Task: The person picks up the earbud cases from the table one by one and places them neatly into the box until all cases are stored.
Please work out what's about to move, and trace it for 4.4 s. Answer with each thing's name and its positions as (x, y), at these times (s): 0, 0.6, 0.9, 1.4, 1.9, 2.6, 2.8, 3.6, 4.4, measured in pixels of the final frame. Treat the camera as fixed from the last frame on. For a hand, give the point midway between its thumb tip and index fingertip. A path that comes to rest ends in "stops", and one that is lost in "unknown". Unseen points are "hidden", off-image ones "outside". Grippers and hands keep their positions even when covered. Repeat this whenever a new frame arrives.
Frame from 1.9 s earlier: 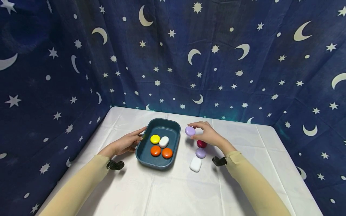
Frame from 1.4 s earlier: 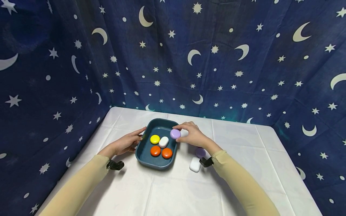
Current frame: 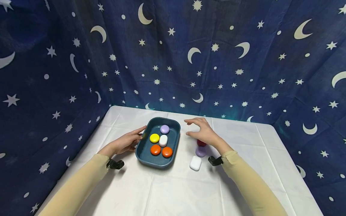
round crimson earbud case: (201, 143) (201, 143) (201, 143) (201, 143) (201, 143) (202, 142) (202, 142) (202, 136) (187, 130)
right hand: (187, 127) (196, 130) (201, 134) (204, 140) (204, 142) (203, 143) (203, 143) (203, 137) (188, 132)

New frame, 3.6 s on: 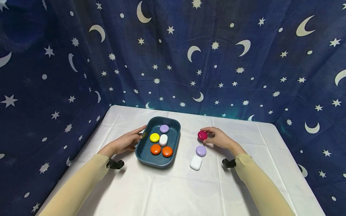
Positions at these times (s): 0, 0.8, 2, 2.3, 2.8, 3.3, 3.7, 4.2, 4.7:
round crimson earbud case: (202, 136) (187, 130) (171, 137) stops
right hand: (203, 137) (188, 131) (172, 137) (174, 134) (184, 132) (194, 139) (201, 146) (202, 151) (202, 152)

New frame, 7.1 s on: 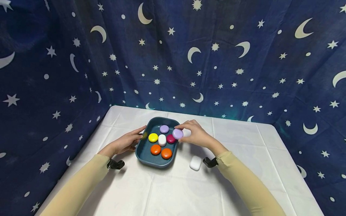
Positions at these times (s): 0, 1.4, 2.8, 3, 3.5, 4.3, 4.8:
round lavender earbud case: (177, 134) (168, 146) stops
right hand: (178, 135) (175, 136) (197, 157) (198, 160) stops

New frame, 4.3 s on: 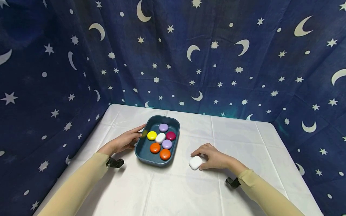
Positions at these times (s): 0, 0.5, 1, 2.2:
white rectangular earbud case: (196, 162) (195, 159) (194, 144) (163, 134)
right hand: (197, 163) (197, 160) (195, 145) (163, 135)

